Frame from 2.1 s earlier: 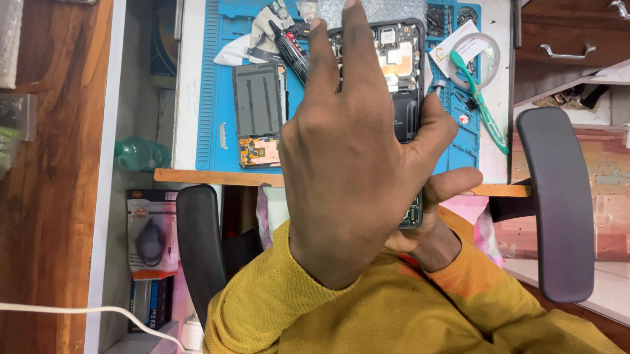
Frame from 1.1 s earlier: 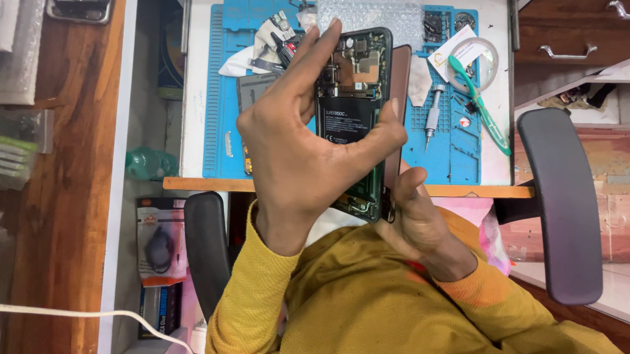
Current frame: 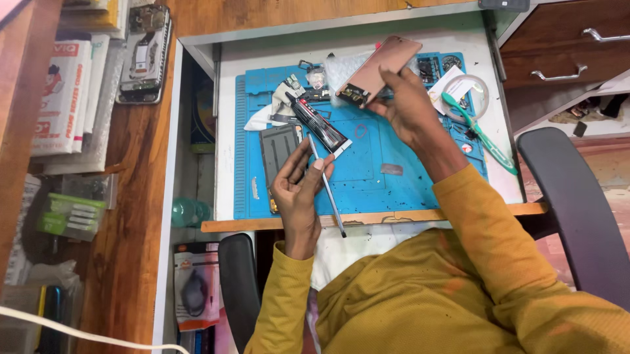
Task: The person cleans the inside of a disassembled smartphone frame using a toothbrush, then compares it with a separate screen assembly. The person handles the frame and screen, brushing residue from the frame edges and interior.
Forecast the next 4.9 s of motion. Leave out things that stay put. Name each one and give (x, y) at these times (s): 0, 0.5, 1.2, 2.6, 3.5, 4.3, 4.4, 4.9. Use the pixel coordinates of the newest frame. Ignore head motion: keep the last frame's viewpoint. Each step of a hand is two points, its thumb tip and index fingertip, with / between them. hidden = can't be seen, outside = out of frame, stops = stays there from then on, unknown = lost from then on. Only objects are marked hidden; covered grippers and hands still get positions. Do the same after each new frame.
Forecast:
disassembled smartphone frame with battery: (328, 187) (330, 189) (316, 185) (327, 179) (363, 163) stops
copper-backed screen assembly: (379, 72) (383, 80) (418, 96) (368, 131) stops
bubble wrap sleeve: (346, 71) (353, 84) (371, 124) (390, 134) stops
left hand: (321, 160)/(309, 139) (325, 163)/(312, 142) (301, 162)/(301, 142) (324, 152)/(293, 118) (404, 237)/(398, 215) (402, 230)/(393, 215) (403, 235)/(395, 213) (404, 237)/(391, 221)
right hand: (384, 65)/(379, 61) (392, 79)/(397, 72) (435, 93)/(430, 94) (414, 203)/(376, 202) (425, 232)/(407, 199) (424, 235)/(411, 199) (426, 236)/(411, 200) (431, 232)/(409, 202)

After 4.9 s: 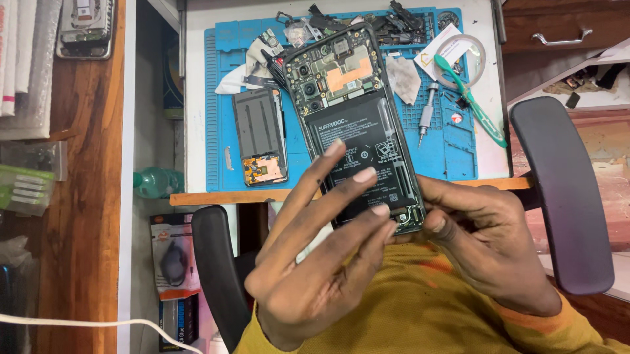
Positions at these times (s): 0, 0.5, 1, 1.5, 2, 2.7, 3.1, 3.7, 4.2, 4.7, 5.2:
disassembled smartphone frame with battery: (354, 133) (366, 118) (352, 122) (349, 132) (368, 122) (365, 145) (363, 165) (352, 200) (319, 233) (353, 178) (347, 179)
green toothbrush: (470, 99) (470, 99) (470, 99) (470, 99) (470, 99) (470, 99) (470, 99) (470, 99) (468, 86) (485, 62) (450, 80)
left hand: (394, 223)/(381, 206) (396, 211)/(312, 125) (391, 226)/(287, 126) (410, 209)/(294, 127) (378, 212)/(312, 123) (383, 220)/(363, 174) (358, 200)/(351, 182) (388, 312)/(374, 206) (373, 234)/(320, 158) (399, 163)/(385, 109) (386, 159)/(375, 122)
right hand: (424, 214)/(401, 179) (414, 211)/(402, 172) (406, 215)/(394, 181) (406, 216)/(391, 187) (415, 192)/(398, 176) (423, 170)/(395, 177) (424, 172)/(392, 193) (401, 216)/(373, 195) (458, 114)/(461, 106) (479, 89)/(483, 69) (459, 97)/(450, 90)

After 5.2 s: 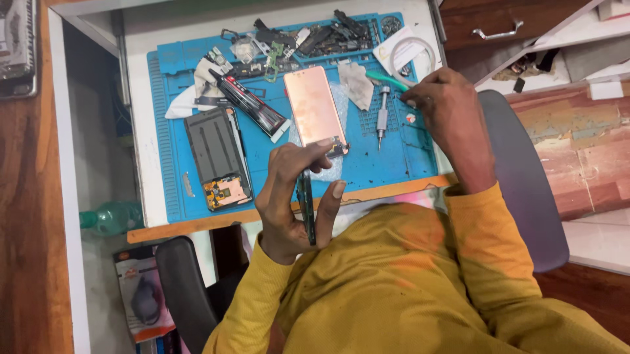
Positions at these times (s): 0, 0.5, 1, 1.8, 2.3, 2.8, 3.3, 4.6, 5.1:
disassembled smartphone frame with battery: (306, 205) (303, 208) (301, 205) (302, 203) (300, 202) (300, 201) (300, 198) (310, 224) (311, 226)
green toothbrush: (402, 87) (402, 83) (402, 84) (404, 85) (401, 90) (400, 102) stops
left hand: (343, 178)/(325, 144) (340, 182)/(320, 150) (337, 182)/(317, 149) (338, 182)/(319, 149) (338, 182)/(318, 149) (339, 181)/(317, 149) (338, 179)/(317, 146) (335, 203)/(320, 163) (342, 215)/(324, 168)
right hand: (413, 101)/(404, 95) (410, 96)/(410, 92) (413, 100)/(412, 93) (411, 101)/(408, 94) (418, 101)/(415, 94) (421, 91)/(422, 85) (423, 100)/(420, 87) (338, 193)/(340, 180) (334, 209)/(330, 197)

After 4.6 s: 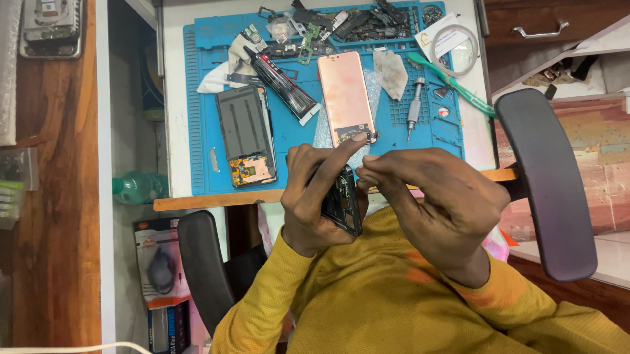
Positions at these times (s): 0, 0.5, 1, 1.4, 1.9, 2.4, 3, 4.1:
disassembled smartphone frame with battery: (340, 200) (341, 201) (334, 195) (323, 190) (330, 190) (344, 192) (326, 189) (384, 153)
left hand: (364, 183)/(356, 138) (370, 194)/(361, 143) (364, 185)/(354, 136) (372, 192)/(355, 132) (374, 196)/(359, 135) (359, 180)/(322, 158) (283, 203)/(284, 146) (311, 156)/(311, 148)
right hand: (374, 168)/(379, 154) (369, 183)/(368, 169) (375, 180)/(373, 162) (386, 168)/(383, 153) (397, 151)/(393, 136) (430, 123)/(405, 150) (401, 146)/(378, 160) (453, 114)/(450, 148)

